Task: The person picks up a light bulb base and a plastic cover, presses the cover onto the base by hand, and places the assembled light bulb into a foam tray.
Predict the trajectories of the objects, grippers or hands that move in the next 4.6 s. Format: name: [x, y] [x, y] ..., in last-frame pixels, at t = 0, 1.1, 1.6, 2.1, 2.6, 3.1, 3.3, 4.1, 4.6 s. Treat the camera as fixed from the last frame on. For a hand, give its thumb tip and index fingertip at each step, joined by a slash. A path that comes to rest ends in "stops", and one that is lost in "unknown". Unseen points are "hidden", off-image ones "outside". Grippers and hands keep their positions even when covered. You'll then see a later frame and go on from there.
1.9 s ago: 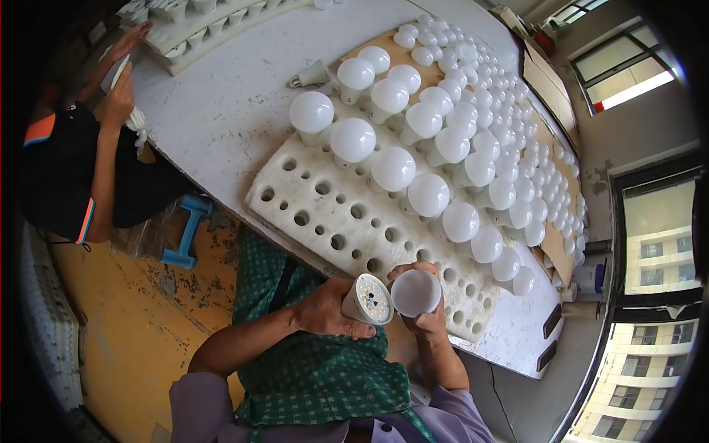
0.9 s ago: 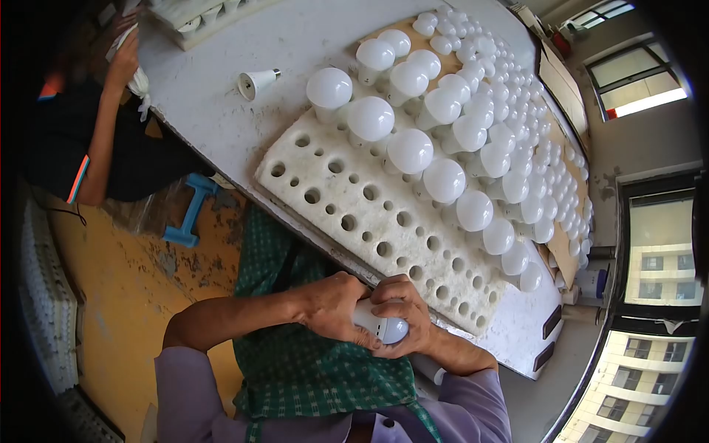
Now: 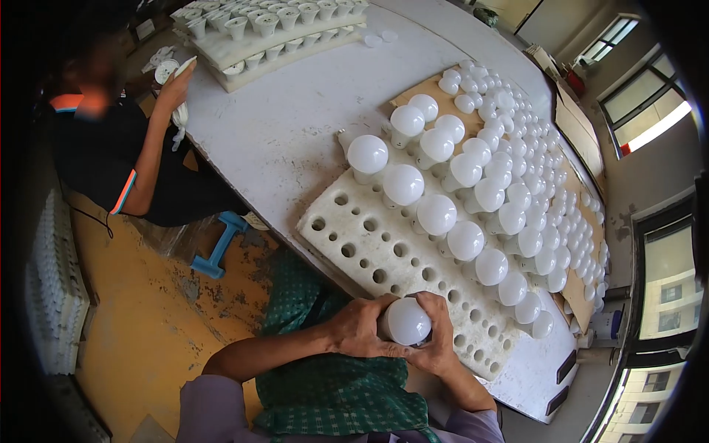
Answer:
white LED bulb base: [389, 321] hidden hidden hidden hidden [331, 195] hidden hidden hidden
white plastic dome cover: [409, 321] [344, 180] stops
white LED bulb base: hidden [320, 140] [299, 154] [288, 164] [275, 178] [259, 195] [380, 285] [413, 319] [463, 332]
white plastic dome cover: hidden [565, 236] [565, 236] [566, 248] [580, 325] [573, 337] [524, 322] [467, 316] [568, 355]
left hand: [407, 353]/[399, 302] [318, 159]/[311, 130] [300, 167]/[285, 141] [331, 201]/[353, 153] [314, 179]/[320, 149] [225, 178]/[261, 171] [357, 323]/[364, 276] [404, 352]/[410, 333] [440, 352]/[436, 323]
right hand: [390, 346]/[420, 295] [577, 321]/[589, 312] [560, 263]/[573, 250] [558, 249]/[571, 248] [574, 330]/[578, 321] [551, 368]/[573, 329] [503, 360]/[521, 307] [479, 337]/[461, 294] [558, 356]/[566, 350]

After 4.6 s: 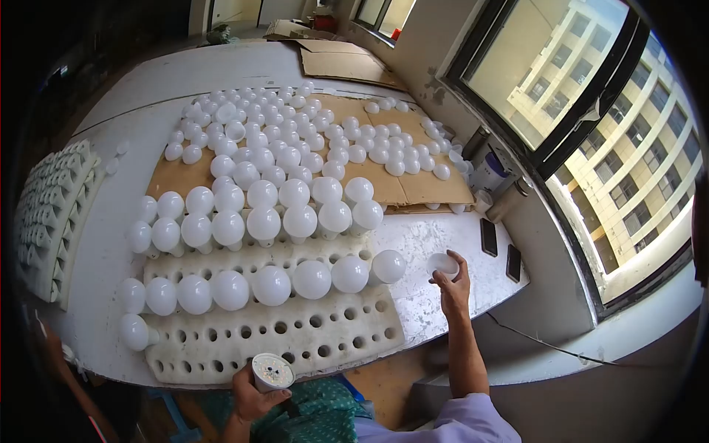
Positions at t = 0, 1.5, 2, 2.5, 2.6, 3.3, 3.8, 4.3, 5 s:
white LED bulb base: [271, 373] hidden [283, 370] [300, 382] [290, 384] [259, 389] [262, 401] [270, 405] [274, 418]
white plastic dome cover: [441, 172] [440, 174] [457, 233] [348, 344] [331, 351] [292, 361] [283, 389] [281, 402] [280, 422]
left hand: [288, 392]/[275, 367] [281, 357]/[271, 357] [299, 389]/[290, 364] [319, 410]/[312, 374] [310, 411]/[302, 377] [273, 414]/[272, 383] [275, 420]/[267, 387] [285, 424]/[275, 401] [287, 428]/[280, 408]
right hand: [435, 273]/[446, 253] [435, 174]/[448, 168] [463, 239]/[460, 215] [366, 362]/[334, 318] [348, 368]/[317, 326] [300, 381]/[279, 338] [292, 414]/[257, 375] [283, 416]/[250, 389] [277, 426]/[260, 420]

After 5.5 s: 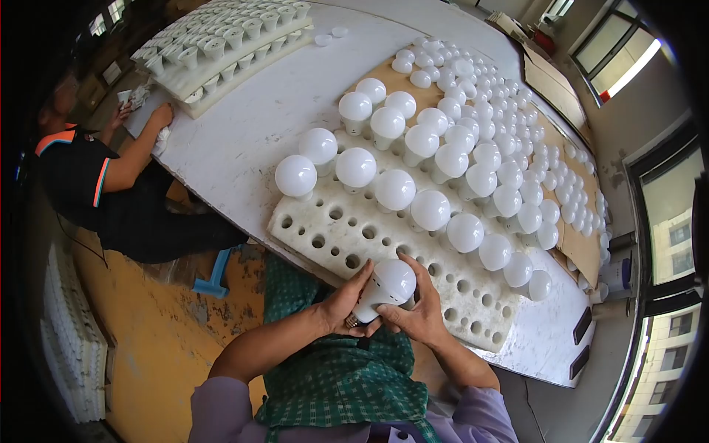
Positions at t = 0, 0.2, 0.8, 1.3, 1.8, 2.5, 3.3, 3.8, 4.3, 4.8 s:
white plastic dome cover: [394, 280] [396, 279] [338, 200] stops
white LED bulb base: hidden [265, 100] [265, 100] [265, 100] [265, 100] [240, 106] [387, 312] [380, 314] [377, 325] [376, 339]
white plastic dome cover: hidden hidden hidden hidden hidden [583, 253] [438, 308] [427, 307] [405, 326] [400, 346]
left hand: [368, 260]/[401, 297] [391, 290]/[399, 278] [355, 221]/[325, 185] [283, 233]/[281, 221] [254, 121]/[235, 111] [243, 122]/[242, 115] [393, 347]/[400, 315] [384, 344]/[392, 314] [380, 351]/[371, 321] [384, 365]/[381, 330]
right hand: [379, 309]/[403, 257] [383, 305]/[409, 253] [579, 255]/[591, 246] [544, 195]/[547, 177] [549, 198]/[556, 190] [584, 257]/[590, 234] [450, 331]/[433, 280] [428, 331]/[421, 281] [390, 354]/[390, 295] [375, 354]/[377, 325]

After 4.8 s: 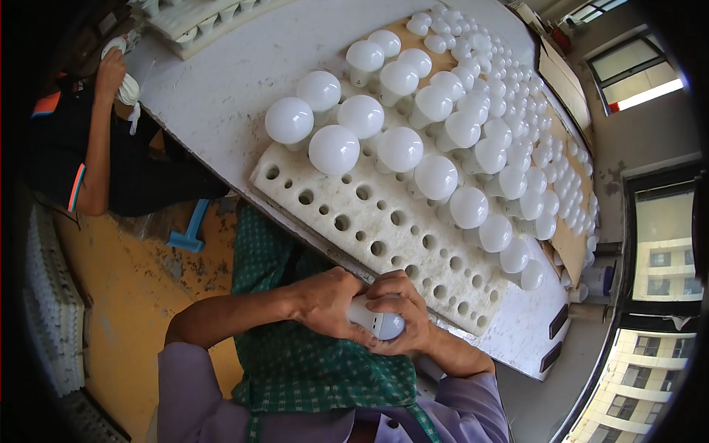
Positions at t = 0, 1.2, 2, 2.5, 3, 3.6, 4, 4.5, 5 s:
white plastic dome cover: [390, 324] [380, 178] stops
white LED bulb base: [114, 48] [114, 48] [234, 53] [218, 79] [207, 100] [241, 78] [312, 20] outside [445, 71]
white plastic dome cover: hidden hidden hidden hidden hidden hidden [581, 156] [503, 176] [478, 184]
left hand: [373, 346]/[370, 305] [216, 120]/[210, 98] [245, 88]/[242, 81] [228, 117]/[233, 104] [220, 138]/[227, 121] [248, 109]/[238, 88] [301, 99]/[304, 76] [460, 202]/[455, 157] [407, 219]/[409, 173]
right hand: [362, 332]/[369, 302] [399, 246]/[411, 216] [430, 245]/[440, 230] [426, 246]/[440, 230] [428, 243]/[441, 226] [522, 163]/[531, 162] [594, 157]/[587, 145] [549, 193]/[509, 135] [463, 225]/[486, 127]

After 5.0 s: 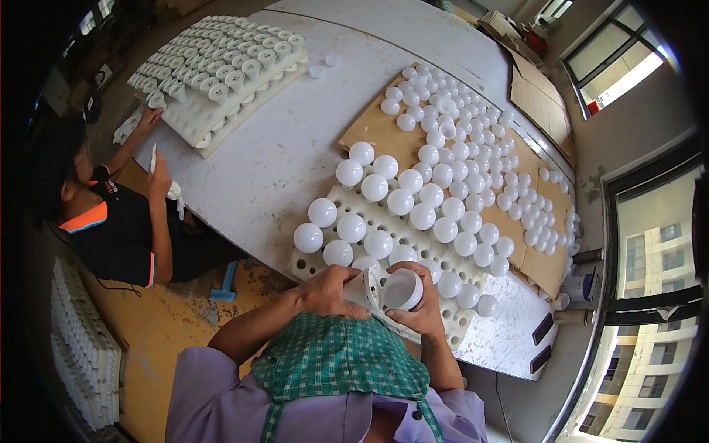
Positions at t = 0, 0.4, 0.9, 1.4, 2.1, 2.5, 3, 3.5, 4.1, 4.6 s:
white LED bulb base: [364, 289] [361, 305] [360, 307] [363, 309] [468, 319] [467, 317] [467, 317] hidden hidden hidden
white plastic dome cover: [402, 290] [383, 308] [380, 314] [384, 320] [479, 326] stops
white plastic dome cover: hidden hidden hidden hidden [515, 211] [515, 211] [515, 211] [515, 211] [515, 211] [499, 231]
white plastic dome cover: hidden hidden hidden hidden hidden hidden [528, 220] [528, 220] [528, 220] [517, 238]
white plastic dome cover: hidden hidden hidden hidden hidden hidden [525, 204] [525, 204] [525, 204] [512, 220]
white plastic dome cover: hidden hidden hidden hidden hidden hidden hidden [552, 216] [542, 207] [537, 210]
left hand: [365, 316]/[371, 288] [355, 329]/[358, 303] [371, 328]/[364, 304] [379, 329]/[367, 309] [291, 276]/[279, 251] [301, 275]/[297, 257] [301, 267]/[297, 245] [297, 274]/[286, 246] [299, 269]/[298, 253] [297, 269]/[293, 253]
right hand: [387, 316]/[405, 264] [367, 328]/[372, 280] [368, 327]/[369, 286] [364, 323]/[373, 302] [469, 329]/[495, 316] [439, 345]/[462, 331] [436, 343]/[455, 333] [539, 265]/[550, 260] [536, 215]/[545, 211] [525, 214]/[532, 199]

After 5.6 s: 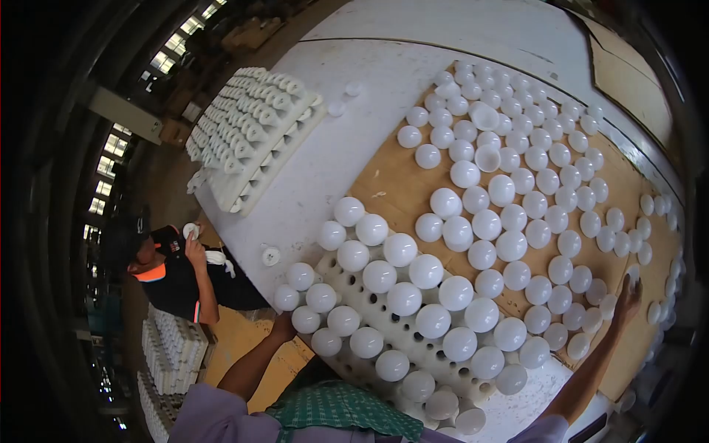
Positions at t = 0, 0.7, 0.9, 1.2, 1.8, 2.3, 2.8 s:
white LED bulb base: [270, 256] [270, 256] [272, 258] [252, 264] [289, 386] stops
white plastic dome cover: [633, 274] [555, 399] [520, 431] outside [319, 415] [316, 406] [299, 400]
left hand: [301, 324]/[295, 307] [266, 258]/[269, 242] [268, 265]/[269, 250] [260, 273]/[258, 260] [278, 404]/[299, 396] [278, 403]/[298, 393] [276, 399]/[297, 381]
right hand: [630, 276]/[635, 278] [445, 436]/[457, 429] [464, 420]/[477, 418] outside [297, 426]/[345, 397] [295, 415]/[337, 388] [288, 404]/[302, 379]

